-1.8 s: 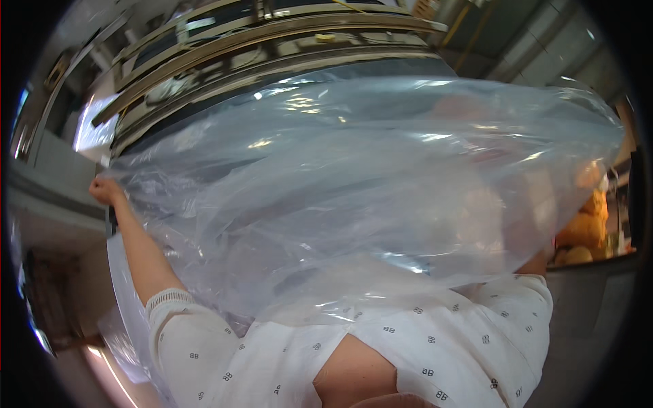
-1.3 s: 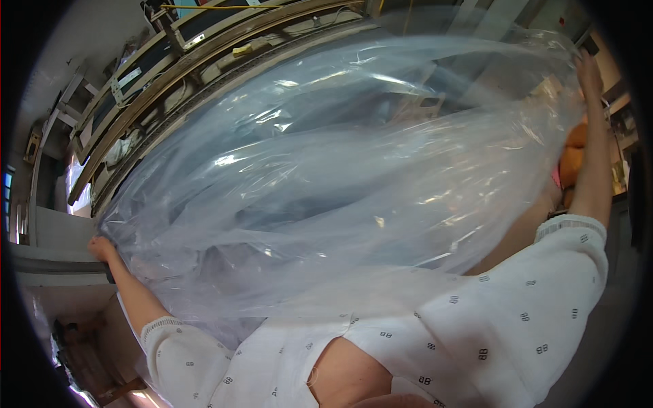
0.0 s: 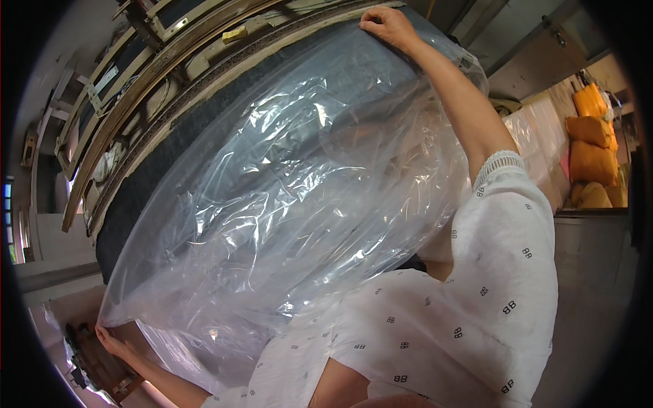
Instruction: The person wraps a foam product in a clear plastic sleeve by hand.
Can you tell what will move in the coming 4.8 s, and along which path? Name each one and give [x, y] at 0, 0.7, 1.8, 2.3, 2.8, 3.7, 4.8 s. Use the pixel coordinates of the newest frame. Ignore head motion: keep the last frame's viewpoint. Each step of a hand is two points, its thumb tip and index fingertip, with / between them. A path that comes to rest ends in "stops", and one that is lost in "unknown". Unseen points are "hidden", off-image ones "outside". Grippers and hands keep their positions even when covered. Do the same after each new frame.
large clear plastic sleeve: [291, 189] [258, 213] [248, 185] [262, 168] [283, 178] [357, 152] [328, 154]
left hand: [96, 327]/[96, 321] [90, 249]/[92, 247] [86, 249]/[89, 246] [91, 239]/[93, 237] [88, 316]/[92, 326] [198, 146]/[193, 143] [197, 145]/[197, 148]
right hand: [362, 25]/[363, 20] outside outside outside [432, 102]/[435, 83] [466, 65]/[460, 61] [409, 11]/[412, 10]

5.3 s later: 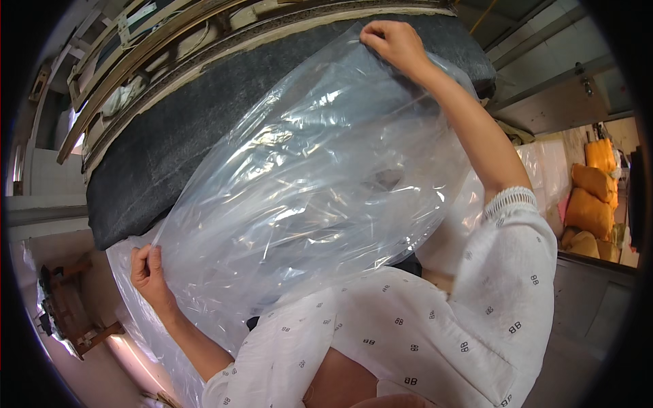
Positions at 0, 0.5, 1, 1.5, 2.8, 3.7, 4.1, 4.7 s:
large clear plastic sleeve: [316, 184] [315, 202] [259, 182] [267, 144] [268, 164] [310, 227] [258, 222] [297, 192]
left hand: [156, 249]/[155, 252] [190, 282]/[187, 279] [97, 185]/[99, 180] [120, 114]/[119, 119] [92, 198]/[93, 199] [392, 154]/[403, 132] [304, 224]/[310, 214] [75, 200]/[74, 194]
right hand: [366, 38]/[367, 36] [329, 43]/[335, 38] outside [354, 3]/[361, 3] [374, 36]/[380, 43] [425, 168]/[400, 154] [393, 118]/[373, 118] [592, 111]/[587, 97]

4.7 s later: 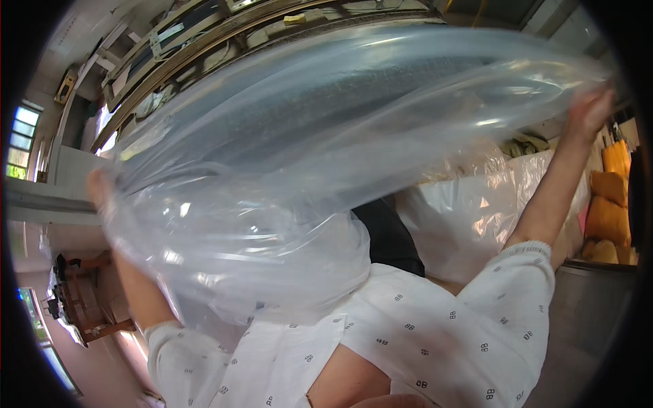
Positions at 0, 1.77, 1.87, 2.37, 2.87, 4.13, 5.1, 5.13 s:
large clear plastic sleeve: [296, 163] [279, 179] [290, 174] [303, 153] [317, 137] [292, 172] [268, 163] [267, 160]
left hand: [101, 182]/[100, 177] [114, 172]/[113, 175] [115, 170]/[114, 169] [113, 173]/[113, 173] [111, 202]/[109, 202] [96, 283]/[94, 279] [117, 152]/[118, 154] [116, 154]/[117, 156]
right hand: [589, 96]/[583, 83] [510, 140]/[477, 125] [561, 126]/[520, 98] [508, 167]/[503, 163] [474, 42]/[482, 42] [405, 36]/[405, 37] [441, 13]/[444, 13] [439, 11]/[442, 12]

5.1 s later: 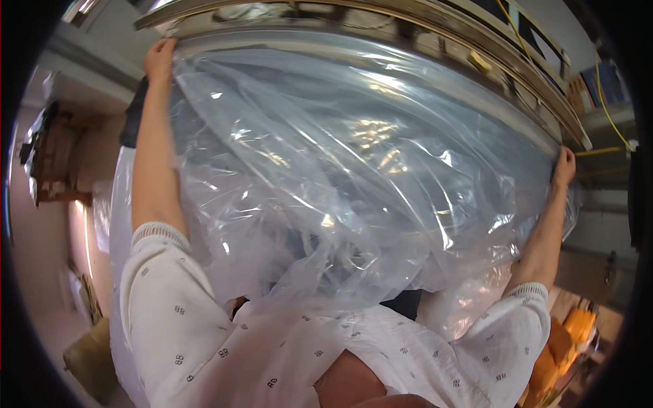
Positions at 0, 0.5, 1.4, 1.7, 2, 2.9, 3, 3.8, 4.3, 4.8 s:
large clear plastic sleeve: [342, 168] [362, 170] [374, 201] [418, 205] [405, 221] [391, 249] [403, 242] [364, 171] [372, 167] [365, 167]
left hand: [174, 40]/[173, 41] [157, 45]/[162, 45] [102, 101]/[98, 92] [339, 109]/[336, 102] [181, 130]/[179, 131] [132, 176]/[137, 168] [118, 113]/[124, 100] [232, 27]/[219, 34] [221, 29]/[215, 34] [192, 71]/[185, 62]
right hand: [563, 147]/[563, 148] [569, 154]/[568, 161] [519, 214]/[538, 197] [534, 167]/[544, 169] [486, 188]/[505, 165] [532, 126]/[529, 128] [545, 116]/[544, 117] [527, 118]/[537, 124] [535, 119]/[542, 129] [548, 167]/[548, 169]

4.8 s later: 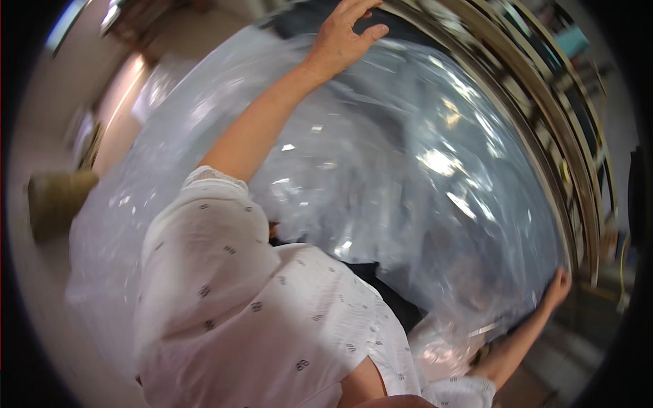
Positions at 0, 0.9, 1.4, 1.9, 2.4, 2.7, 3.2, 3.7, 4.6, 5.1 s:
large clear plastic sleeve: [418, 189] [428, 197] [423, 193] [437, 188] stops
large clear plastic sleeve: [143, 194] [143, 194] [151, 165] [109, 216] [137, 192] [157, 178] [108, 234] [410, 133] [443, 387] [465, 371]
left hand: [373, 20]/[368, 8] [273, 59]/[269, 66] [216, 84]/[221, 81] [181, 123]/[186, 121] [141, 176]/[146, 173] [131, 147]/[117, 141] [211, 107]/[218, 91] outside outside [587, 305]/[603, 289]
right hand: [561, 268]/[560, 271] [554, 227]/[555, 231] [573, 212]/[570, 212] [264, 59]/[258, 59] [299, 63]/[300, 76] [328, 53]/[320, 60] [350, 58]/[304, 92] [517, 389]/[519, 354] outside outside

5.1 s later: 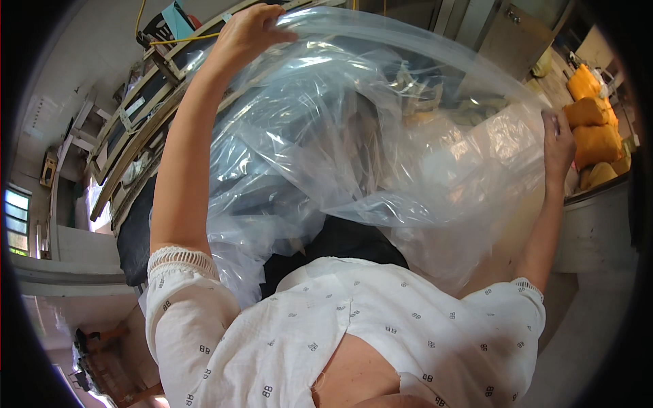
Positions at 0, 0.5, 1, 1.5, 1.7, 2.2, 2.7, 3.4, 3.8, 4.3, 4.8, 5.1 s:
large clear plastic sleeve: [265, 184] [265, 184] [265, 184] [245, 211] [244, 238] [262, 201] [276, 234] [284, 187] [340, 208] [331, 213] [324, 206] [297, 230]
large clear plastic sleeve: [428, 148] [453, 157] [449, 199] [399, 169] [379, 169] [416, 173] stops
left hand: [292, 35]/[280, 17] [302, 35]/[314, 27] [389, 115]/[392, 110] [177, 258]/[172, 257] [229, 302]/[225, 296] [291, 227]/[294, 214] [288, 135]/[284, 124] [287, 47]/[296, 43] [361, 107]/[361, 95] [356, 91]/[357, 88] [171, 96]/[173, 92] [100, 173]/[99, 170]
right hand: [549, 113]/[551, 111] [581, 152]/[581, 150] [397, 124]/[392, 104] [317, 167]/[314, 176] [307, 186]/[308, 193] [303, 193]/[302, 196] [354, 221]/[348, 220] [393, 132]/[391, 139] [379, 107]/[383, 119] [379, 129]/[377, 132] [469, 271]/[468, 267] [492, 297]/[493, 294]

